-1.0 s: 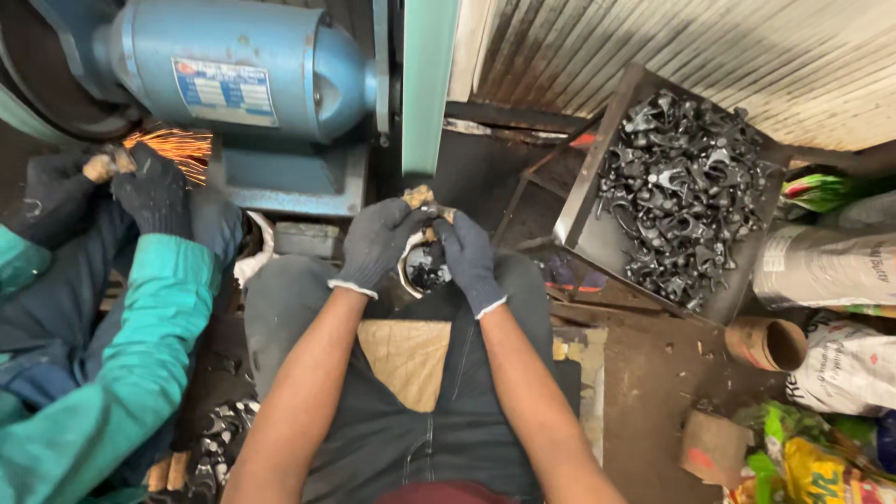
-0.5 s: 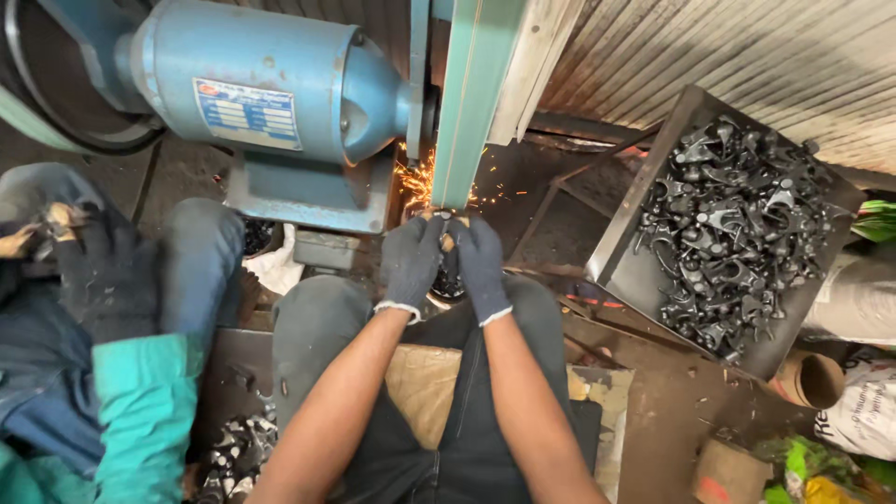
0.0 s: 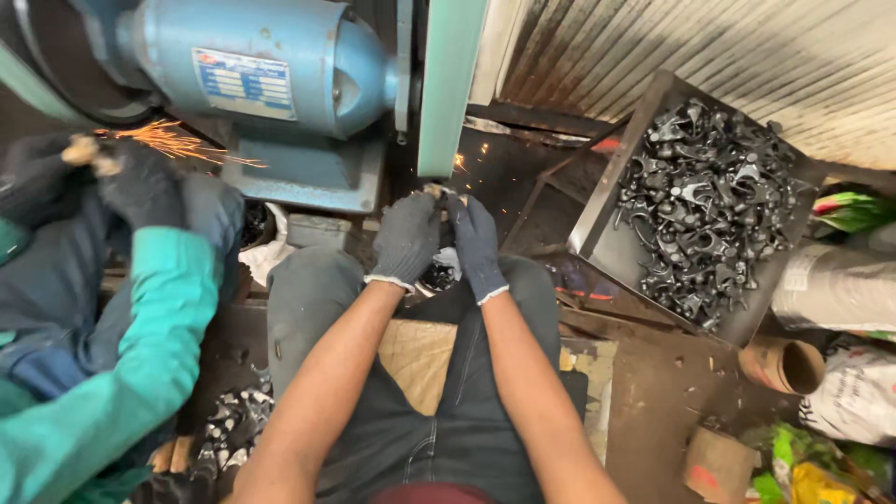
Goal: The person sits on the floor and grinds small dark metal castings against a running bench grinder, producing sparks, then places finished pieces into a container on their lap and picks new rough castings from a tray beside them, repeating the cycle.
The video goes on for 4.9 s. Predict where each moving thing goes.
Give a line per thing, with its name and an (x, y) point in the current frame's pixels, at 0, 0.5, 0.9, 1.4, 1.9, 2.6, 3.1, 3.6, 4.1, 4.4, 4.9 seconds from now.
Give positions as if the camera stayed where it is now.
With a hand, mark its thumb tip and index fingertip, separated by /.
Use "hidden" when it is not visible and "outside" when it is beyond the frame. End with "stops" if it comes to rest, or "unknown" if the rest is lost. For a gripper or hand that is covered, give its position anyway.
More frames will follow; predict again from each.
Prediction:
small dark metal casting: (441, 197) (427, 205) (436, 195) (460, 194) (439, 225) (432, 195) (434, 200) (446, 226) (448, 205) (457, 205) (452, 191)
left hand: (436, 209)/(430, 207) (421, 208)/(413, 210) (431, 199)/(421, 207) (455, 199)/(451, 210) (436, 220)/(423, 210) (418, 195)/(428, 215) (430, 198)/(432, 211) (438, 218)/(430, 235) (435, 209)/(434, 212) (447, 213)/(441, 226) (449, 199)/(452, 211)
right hand: (453, 204)/(446, 204) (439, 207)/(434, 216) (450, 205)/(446, 202) (475, 195)/(470, 195) (434, 245)/(436, 204) (429, 195)/(424, 204) (432, 217)/(426, 198) (438, 240)/(433, 209) (439, 227)/(439, 200) (459, 217)/(460, 187) (468, 182)/(471, 170)

